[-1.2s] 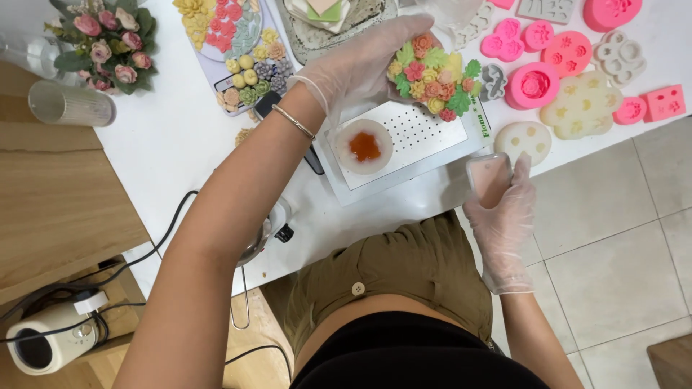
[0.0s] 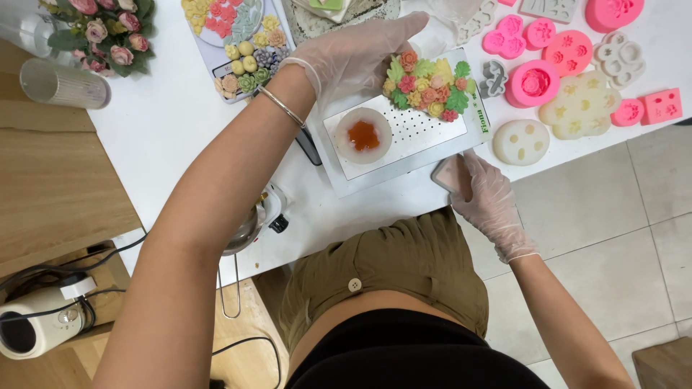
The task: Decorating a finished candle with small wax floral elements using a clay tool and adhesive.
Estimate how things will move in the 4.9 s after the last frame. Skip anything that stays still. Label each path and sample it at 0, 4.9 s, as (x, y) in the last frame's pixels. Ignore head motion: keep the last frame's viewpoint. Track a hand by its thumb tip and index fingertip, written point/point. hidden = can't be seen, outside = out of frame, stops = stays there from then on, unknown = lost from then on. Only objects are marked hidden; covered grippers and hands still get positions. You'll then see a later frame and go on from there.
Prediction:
candle covered with wax flowers: (427, 84) (418, 73)
left hand: (424, 18)/(414, 60) outside

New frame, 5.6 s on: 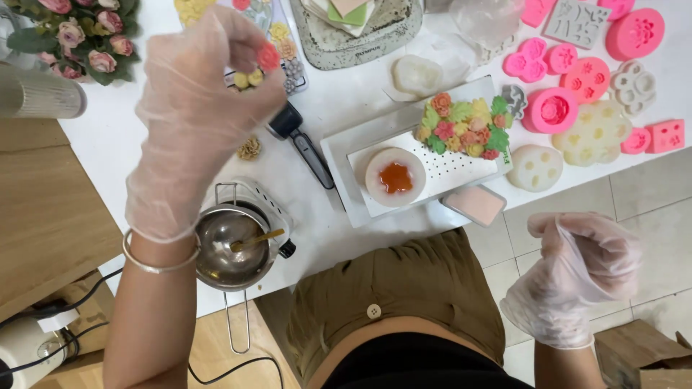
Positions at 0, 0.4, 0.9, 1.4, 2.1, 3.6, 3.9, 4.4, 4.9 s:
small coral-red wax rose: (268, 57) (481, 198) (481, 186) (473, 145) (474, 144) (491, 154) stops
left hand: (271, 75)/(255, 53) (485, 200)/(470, 194) (484, 196)/(473, 181) (479, 154)/(462, 150) (479, 153)/(463, 143) (534, 255)/(502, 227) (560, 293)/(556, 278) (537, 309)/(522, 300) (499, 305)/(476, 307)
right hand: (553, 219)/(573, 233) (518, 208)/(505, 195) (497, 189)/(490, 194) (525, 176)/(515, 178) (549, 163)/(544, 161) (585, 139)/(603, 112) (656, 215)/(686, 172) (551, 188)/(565, 166) (473, 166)/(502, 154)

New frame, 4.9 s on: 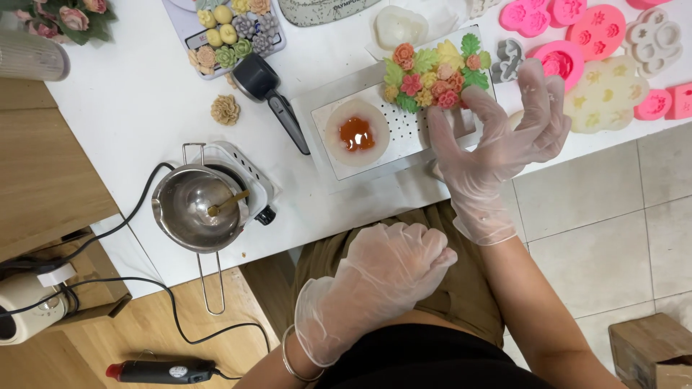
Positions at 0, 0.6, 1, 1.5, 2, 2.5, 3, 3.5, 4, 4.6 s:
left hand: (451, 256)/(427, 257) (439, 236)/(418, 233) unknown
right hand: (438, 116)/(465, 99) (442, 104)/(463, 96) (432, 106)/(459, 93) (427, 100)/(458, 96) (432, 100)/(458, 91) (434, 101)/(457, 84) (446, 118)/(485, 104) (442, 108)/(455, 86) (446, 101)/(460, 72) (486, 151)/(540, 126)

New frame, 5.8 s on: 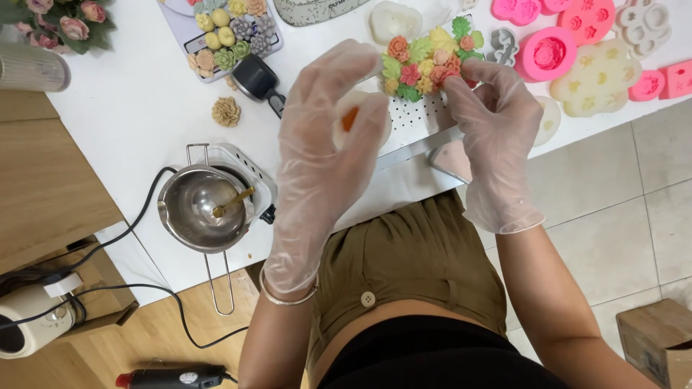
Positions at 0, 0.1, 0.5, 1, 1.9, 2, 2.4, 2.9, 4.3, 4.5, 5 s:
steel melting pot with wire handle: (206, 209) (206, 209) (206, 209) (206, 209) (206, 209) (206, 209) (206, 209) (206, 209) (209, 207) (206, 209) (224, 202)
small gold spoon: (234, 201) (234, 201) (234, 201) (234, 201) (234, 201) (234, 201) (234, 201) (234, 201) (216, 216) (206, 221) (220, 217)
left hand: (386, 100)/(376, 59) (408, 89)/(402, 54) (441, 58)/(445, 37) (443, 80)/(444, 42) (448, 87)/(444, 43) (448, 87)/(445, 44) (450, 93)/(442, 32) (176, 94)/(181, 2) (200, 294)/(218, 284) (200, 292)/(217, 301) (221, 282)/(232, 293)
right hand: (452, 80)/(464, 69) (452, 77)/(462, 70) (457, 72)/(463, 80) (456, 73)/(459, 86) (517, 68)/(513, 73) (499, 79)/(498, 79) (495, 92)/(495, 90) (394, 237)/(399, 208) (221, 207)/(237, 178) (213, 202)/(222, 195) (229, 206)/(232, 207)

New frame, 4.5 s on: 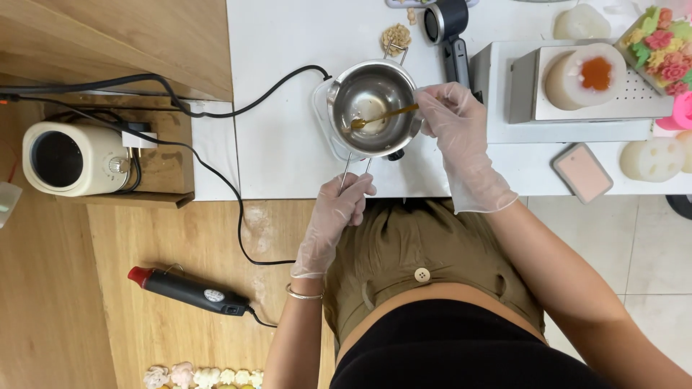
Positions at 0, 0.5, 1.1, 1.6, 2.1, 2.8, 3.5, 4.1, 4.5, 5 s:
small coral-red wax rose: (675, 68) (675, 68) (675, 68) (675, 68) (675, 68) (675, 68) (679, 84) outside outside outside
steel melting pot with wire handle: (374, 109) (386, 112) (390, 112) (392, 113) (395, 115) (377, 105) (375, 117) stops
small gold spoon: (390, 113) (431, 108) (438, 121) (436, 123) (432, 124) (405, 124) stops
left hand: (367, 177)/(370, 195) (377, 179)/(376, 197) (379, 180)/(378, 197) (380, 181)/(378, 198) (381, 183)/(378, 198) (385, 172)/(386, 184) (368, 160)/(342, 144) (454, 149)/(429, 125) (624, 141)/(636, 115) (685, 124)/outside
right hand: (421, 95)/(421, 95) (463, 96)/(443, 105) (477, 106)/(457, 116) (474, 106)/(457, 118) (467, 106)/(451, 118) (486, 148)/(490, 114) (687, 95)/outside outside outside outside

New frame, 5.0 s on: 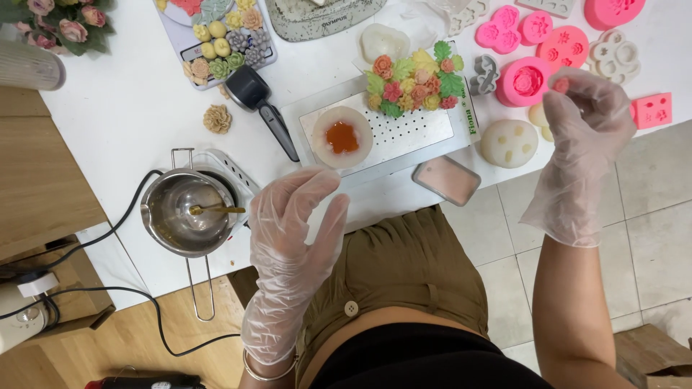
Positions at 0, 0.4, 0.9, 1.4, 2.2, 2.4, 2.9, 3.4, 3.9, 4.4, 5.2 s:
small coral-red wax rose: (560, 85) (428, 55) (409, 61) (414, 62) (420, 65) (420, 65) (420, 65) (420, 65) (420, 65) (420, 65) (439, 108)
left hand: (342, 198)/(330, 180) (330, 208)/(321, 193) (309, 210)/(301, 194) (306, 209)/(303, 193) (295, 211)/(303, 190) (296, 210)/(300, 189) (295, 212)/(296, 192) (375, 204)/(361, 176) (552, 237)/(531, 227) (473, 220)/(446, 214) (429, 212)/(413, 210)
right hand: (548, 96)/(570, 84) (438, 75)/(423, 41) (422, 73)/(395, 50) (436, 65)/(413, 55) (456, 48)/(412, 54) (451, 44)/(412, 53) (450, 42)/(411, 54) outside (691, 71)/outside (443, 83)/(445, 46) (434, 113)/(449, 93)

